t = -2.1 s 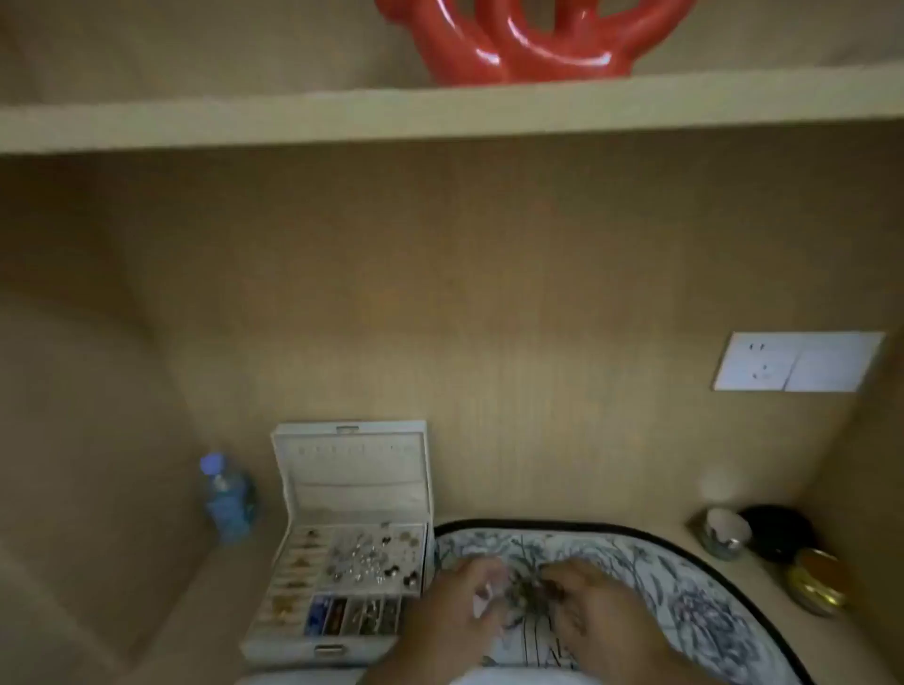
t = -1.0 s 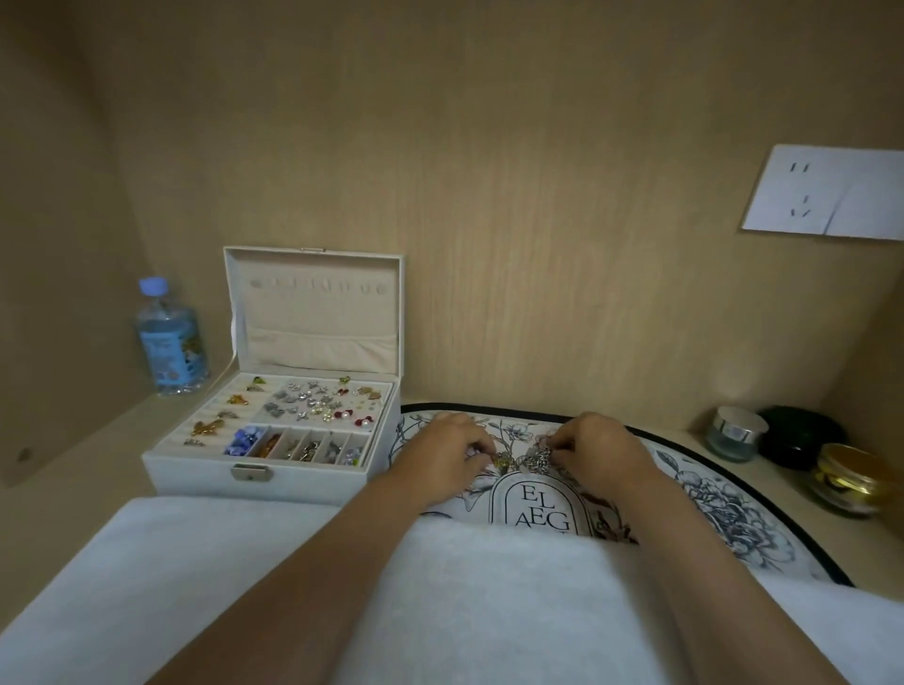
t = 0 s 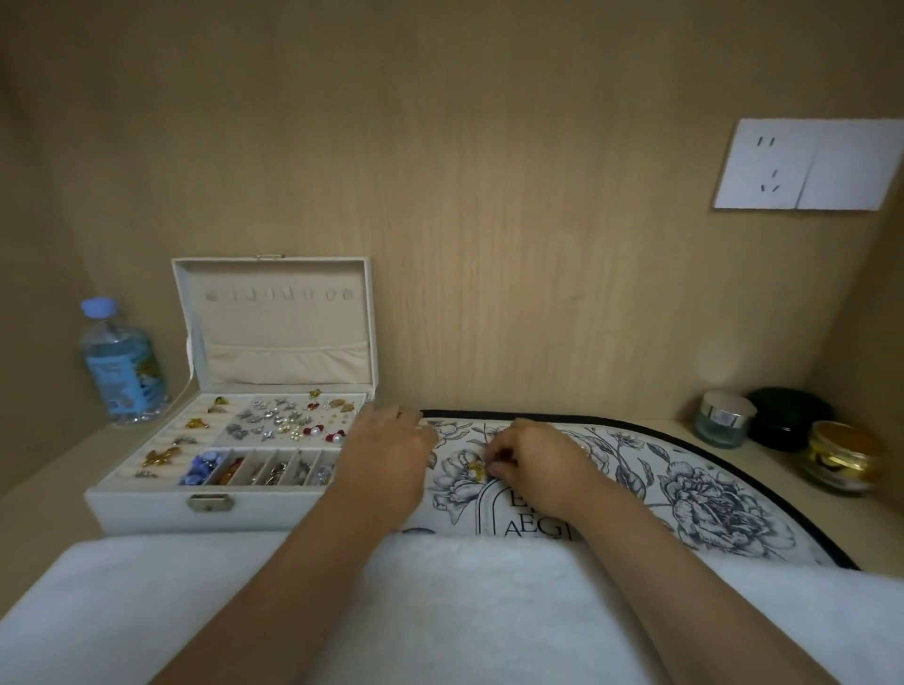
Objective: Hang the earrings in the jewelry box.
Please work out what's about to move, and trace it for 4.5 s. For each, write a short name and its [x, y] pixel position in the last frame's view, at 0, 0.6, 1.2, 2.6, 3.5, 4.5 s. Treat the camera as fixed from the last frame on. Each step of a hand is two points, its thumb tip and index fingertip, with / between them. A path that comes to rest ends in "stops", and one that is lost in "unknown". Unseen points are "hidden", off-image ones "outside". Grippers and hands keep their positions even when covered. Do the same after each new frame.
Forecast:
gold chain necklace: [477, 468] [474, 468] [461, 459] [455, 503] stops
tangled bunch of jewelry: hidden hidden hidden [489, 455] [501, 473] [501, 473]
left hand: [418, 462]/[431, 429] [427, 431]/[450, 404] [444, 444]/[447, 454] [392, 466]/[407, 452] [400, 422]/[408, 433] [454, 494]/[458, 468]
right hand: [486, 462]/[481, 454] [486, 450]/[480, 456] [505, 422]/[498, 424] [532, 436]/[532, 441] [497, 389]/[496, 403] [523, 491]/[518, 490]

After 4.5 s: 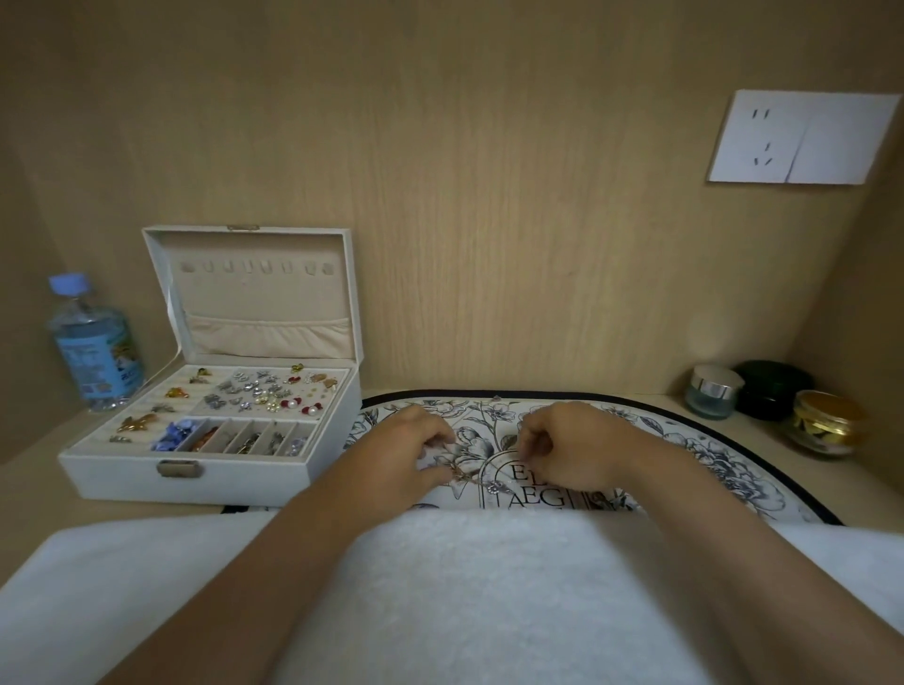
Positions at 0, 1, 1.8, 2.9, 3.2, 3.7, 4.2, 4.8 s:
silver chain necklace: hidden hidden hidden hidden hidden [461, 453] [433, 434] [446, 416]
gold chain necklace: [460, 475] [457, 461] [438, 464] [454, 465] [469, 470] [469, 494] stops
left hand: [456, 469]/[459, 443] [451, 464]/[458, 453] [433, 431]/[441, 441] [437, 452]/[435, 461] [428, 410]/[436, 424] [461, 450]/[467, 454] [424, 436]/[432, 433] [441, 414]/[444, 422]
right hand: [525, 464]/[520, 463] [522, 358]/[511, 371] [549, 348]/[539, 357] [470, 457]/[458, 451] [465, 453]/[468, 457] [478, 436]/[457, 437] [443, 437]/[431, 426] [455, 383]/[453, 399]

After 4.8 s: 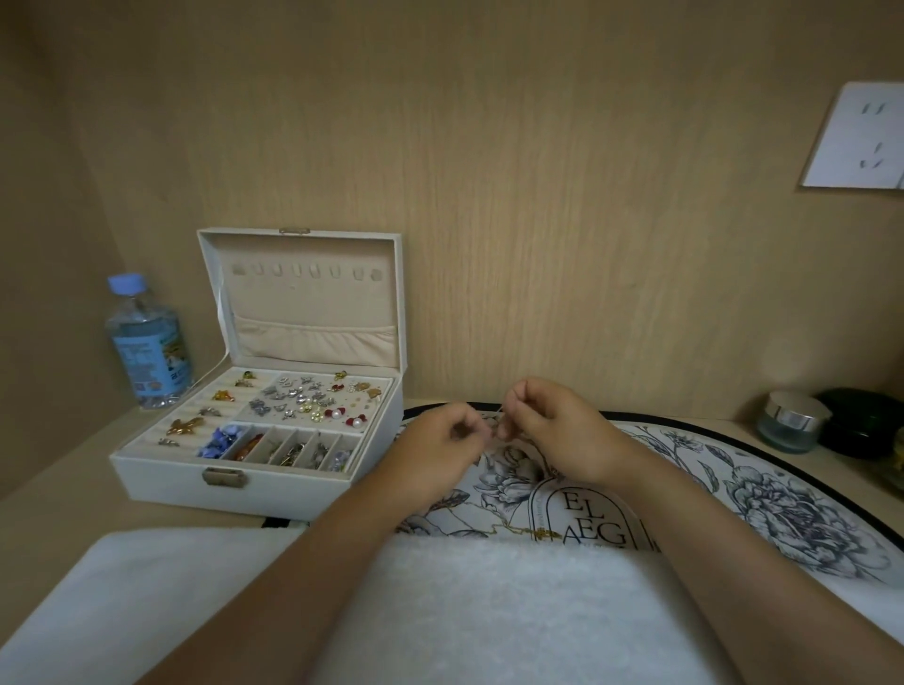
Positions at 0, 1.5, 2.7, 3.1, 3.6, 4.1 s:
silver chain necklace: [496, 435] [210, 235] [200, 298] [210, 287] [210, 278] [225, 281]
left hand: [490, 432]/[494, 442] [189, 234]/[182, 250] [203, 275]/[221, 296] [194, 334]/[234, 320] [225, 302]/[233, 310] [213, 330]/[228, 313]
right hand: [506, 401]/[503, 418] [236, 220]/[242, 233] [183, 317]/[185, 324] [198, 311]/[204, 332] [231, 333]/[225, 348] [243, 282]/[231, 292]

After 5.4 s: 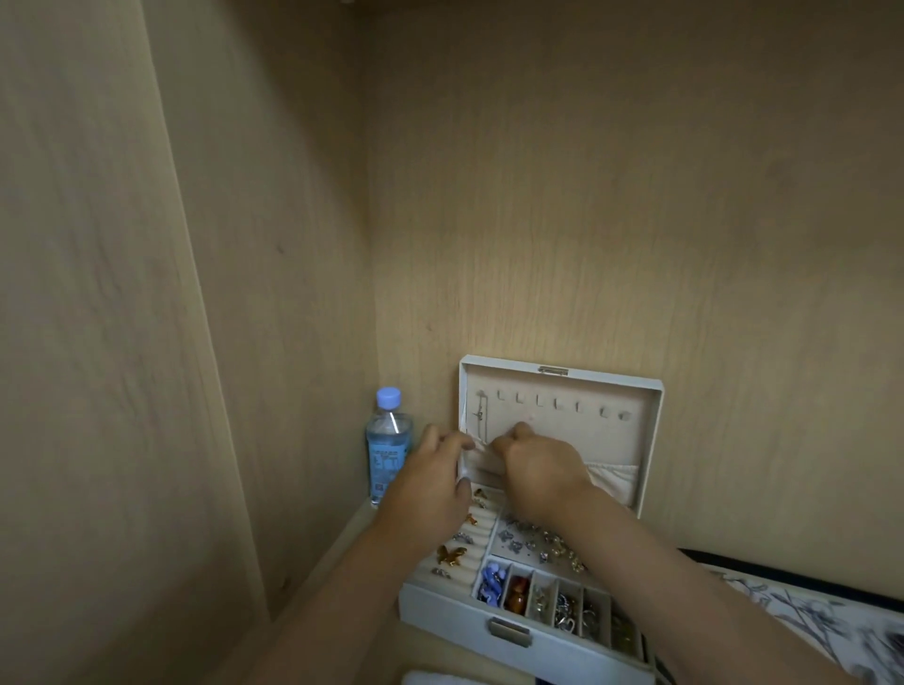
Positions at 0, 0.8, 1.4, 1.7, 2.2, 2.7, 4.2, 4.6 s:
gold chain necklace: hidden outside outside outside outside [823, 604] [813, 560] [689, 448]
left hand: [468, 473]/[477, 438] [503, 544]/[465, 508] [726, 572]/[730, 547] [755, 675]/[772, 680] outside [808, 565]/[815, 599] [825, 553]/[838, 586] [683, 427]/[690, 459]
right hand: [518, 478]/[499, 445] [578, 590]/[597, 547] [809, 643]/[772, 613] outside outside [880, 647]/[849, 636] [845, 574]/[825, 596] [696, 440]/[684, 462]

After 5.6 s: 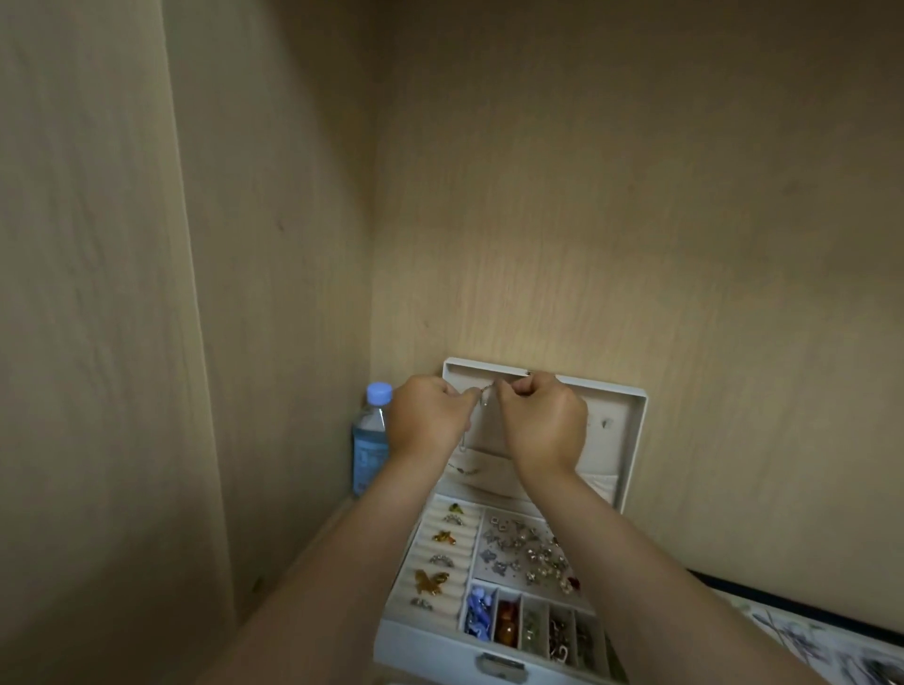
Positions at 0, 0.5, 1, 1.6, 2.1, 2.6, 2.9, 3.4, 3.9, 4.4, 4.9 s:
gold chain necklace: [484, 395] [481, 411] [482, 418] stops
left hand: [473, 387]/[464, 421] [469, 419]/[472, 438] [461, 445]/[474, 437] [490, 462]/[490, 480] [464, 447]/[477, 426] [466, 477]/[482, 437] [464, 469]/[476, 451] [471, 461]/[484, 438] [488, 458]/[497, 434] [718, 565]/[720, 561] outside/[827, 674]
right hand: [506, 379]/[508, 396] [483, 421]/[484, 453] [475, 453]/[469, 473] [492, 482]/[491, 500] [490, 433]/[486, 457] [492, 415]/[483, 423] [482, 435]/[472, 432] [491, 463]/[481, 459] [513, 472]/[495, 450] [761, 582]/[736, 552] outside

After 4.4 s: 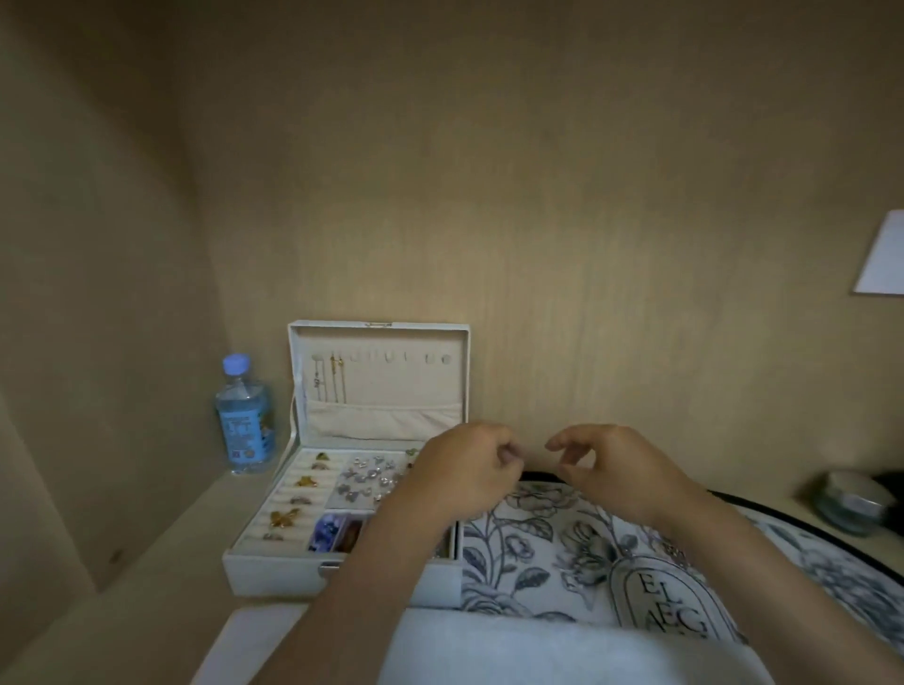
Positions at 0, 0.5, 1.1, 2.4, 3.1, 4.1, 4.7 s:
thin pendant necklace: hidden [620, 550] [638, 511] [595, 501] [478, 380] [354, 354] [347, 376]
left hand: [518, 455]/[525, 452] [615, 538]/[618, 524] [636, 511]/[639, 503] [602, 471]/[605, 489] [435, 332]/[429, 350] [336, 349]/[328, 380] [338, 384]/[354, 383]
right hand: [555, 463]/[543, 445] [621, 559]/[628, 555] [638, 503]/[644, 498] [590, 495]/[574, 482] [483, 351]/[479, 362] [373, 339]/[379, 355] [331, 430]/[322, 436]

